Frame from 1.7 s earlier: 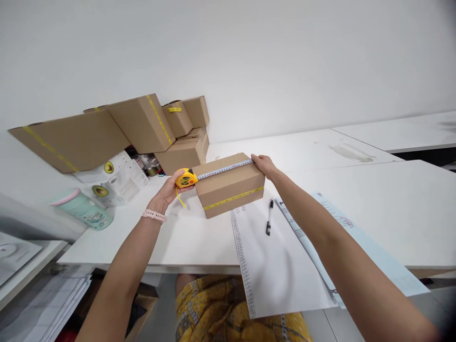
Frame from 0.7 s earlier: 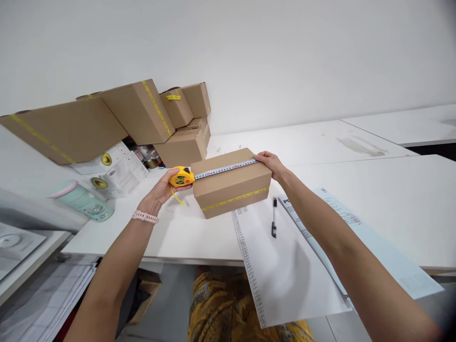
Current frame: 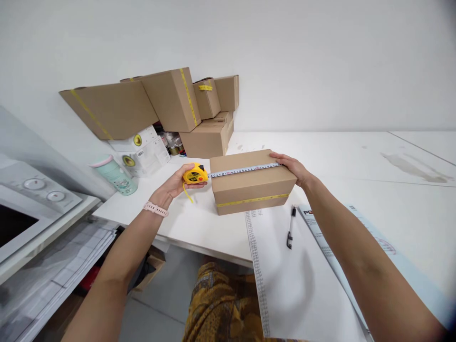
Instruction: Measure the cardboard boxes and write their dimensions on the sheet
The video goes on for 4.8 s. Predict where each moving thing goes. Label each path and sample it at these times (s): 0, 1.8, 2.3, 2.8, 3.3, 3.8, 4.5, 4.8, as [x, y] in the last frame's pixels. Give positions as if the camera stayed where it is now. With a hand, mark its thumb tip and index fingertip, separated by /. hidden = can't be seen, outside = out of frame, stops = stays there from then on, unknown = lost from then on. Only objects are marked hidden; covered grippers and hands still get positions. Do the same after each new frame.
yellow tape measure: [196, 176] [260, 220] [269, 215] [271, 216] [282, 216] [216, 225] [205, 178] [242, 228]
cardboard box with yellow tape: [251, 181] [251, 181] [251, 181] [251, 181] [251, 181] [251, 181] [253, 169] [254, 169]
left hand: [196, 166]/[203, 170] [260, 202]/[267, 208] [271, 197]/[272, 205] [275, 198]/[274, 204] [292, 200]/[281, 205] [228, 224]/[215, 208] [213, 171]/[206, 167] [250, 228]/[249, 216]
right hand: [275, 160]/[270, 155] [253, 138]/[247, 145] [246, 146]/[246, 158] [246, 148]/[246, 159] [246, 148]/[247, 160] [297, 136]/[287, 143] [274, 141]/[283, 153] [274, 142]/[282, 153]

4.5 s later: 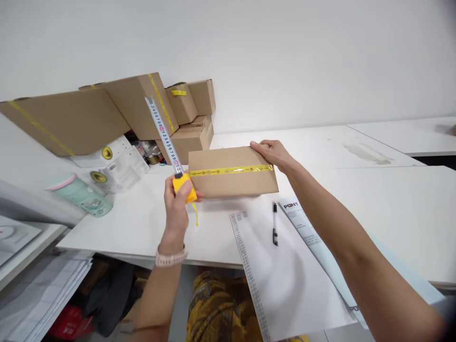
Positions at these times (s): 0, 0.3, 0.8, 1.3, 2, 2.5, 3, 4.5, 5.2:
yellow tape measure: [185, 188] [228, 236] [236, 247] [239, 250] [238, 247] [213, 251] [237, 298] [217, 169] [217, 169]
cardboard box with yellow tape: [233, 173] [234, 173] [232, 171] [232, 173] [232, 172] [230, 183] [226, 178] stops
black and clear pen: [275, 223] [275, 223] [275, 223] [275, 223] [275, 223] [275, 223] [275, 223] [300, 232] [266, 215]
left hand: [192, 181]/[185, 177] [236, 234]/[235, 221] [246, 243]/[241, 230] [247, 244]/[243, 232] [244, 247]/[242, 231] [215, 255]/[214, 230] [250, 323]/[243, 271] [249, 246]/[248, 227] [254, 265]/[251, 234]
right hand: [250, 143]/[260, 153] [251, 144]/[260, 153] [249, 144]/[255, 152] [242, 152]/[230, 143] [241, 153]/[229, 146] [234, 170]/[240, 153] [267, 161]/[249, 161] [283, 232]/[282, 227] [242, 213]/[249, 212]

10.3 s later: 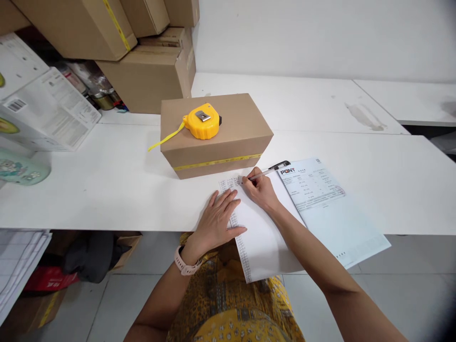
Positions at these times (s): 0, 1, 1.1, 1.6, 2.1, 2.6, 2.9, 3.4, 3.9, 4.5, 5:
yellow tape measure: [204, 121] [204, 121] [204, 121] [204, 121] [204, 121] [204, 121] [204, 121] [201, 121] [201, 116] [222, 134] [116, 134]
black and clear pen: [265, 172] [265, 172] [265, 172] [265, 172] [265, 171] [285, 177] [275, 191] [268, 190] stops
left hand: [247, 228]/[241, 202] [246, 228]/[240, 203] [246, 228]/[240, 203] [246, 228]/[241, 202] [246, 228]/[241, 203] [245, 227]/[241, 203] [245, 225]/[241, 204] [210, 127]/[187, 88] [223, 122]/[214, 106] [257, 149]/[252, 130] [118, 119]/[133, 121]
right hand: [243, 178]/[249, 182] [244, 178]/[250, 182] [244, 178]/[250, 182] [244, 178]/[250, 182] [244, 178]/[250, 182] [258, 173]/[258, 175] [283, 180]/[271, 169] [281, 179]/[272, 172] [285, 177]/[277, 168] [266, 112]/[269, 131] [275, 106]/[279, 114]

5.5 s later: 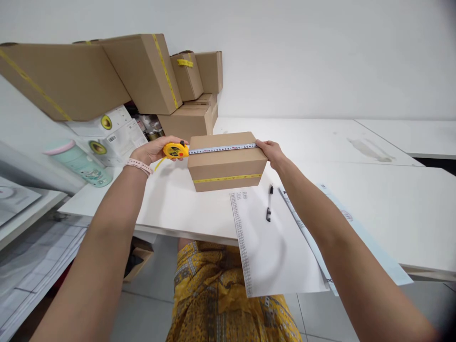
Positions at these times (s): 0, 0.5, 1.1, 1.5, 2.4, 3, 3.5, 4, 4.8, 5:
yellow tape measure: [176, 150] [176, 150] [195, 198] [249, 203] [249, 201] [247, 203] [192, 200] [199, 187] [223, 218] [223, 218]
cardboard box with yellow tape: [226, 161] [226, 161] [226, 161] [226, 161] [226, 161] [226, 161] [229, 161] [234, 151] [231, 148] [231, 148]
left hand: [183, 142]/[188, 145] [182, 142]/[188, 147] [203, 189]/[213, 185] [251, 177]/[256, 189] [251, 174]/[256, 186] [248, 181]/[251, 188] [193, 191]/[191, 188] [205, 176]/[203, 169] [226, 204]/[227, 201] [227, 206]/[229, 202]
right hand: [254, 141]/[261, 147] [255, 142]/[263, 148] [257, 121]/[261, 131] [236, 128]/[237, 136] [232, 131]/[230, 137] [234, 123]/[231, 132] [262, 140]/[255, 143] [255, 121]/[253, 131] [251, 125]/[235, 119] [249, 126]/[234, 121]

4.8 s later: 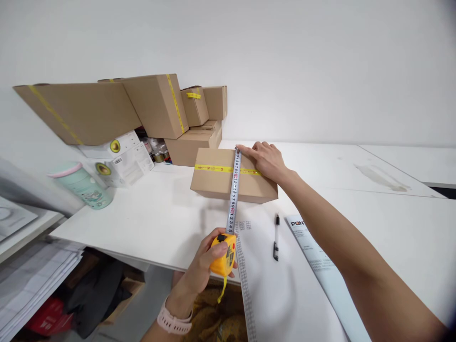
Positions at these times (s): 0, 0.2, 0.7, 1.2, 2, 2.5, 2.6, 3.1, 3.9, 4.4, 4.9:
yellow tape measure: [223, 256] [223, 256] [226, 258] [222, 282] [243, 328] [212, 226] [214, 189] [221, 175] stops
cardboard box with yellow tape: [234, 175] [234, 174] [234, 175] [234, 183] [230, 186] stops
black and clear pen: [276, 237] [276, 237] [276, 237] [276, 237] [276, 237] [277, 235] [276, 236] [317, 255] [270, 221] [269, 222] [267, 224]
left hand: [228, 243]/[229, 236] [229, 246]/[230, 237] [232, 248]/[235, 238] [228, 283]/[229, 256] outside/[231, 275] [227, 243]/[212, 209] [227, 207]/[217, 179] [236, 227]/[238, 218] [241, 281]/[246, 243] stops
right hand: [254, 154]/[238, 147] [253, 154]/[237, 148] [253, 154]/[238, 149] [243, 169]/[249, 161] [268, 261]/[259, 277] [274, 228]/[280, 230] [270, 226]/[278, 221] [297, 240]/[289, 233] [241, 221]/[247, 224] [242, 226]/[250, 231] [242, 227]/[248, 232]

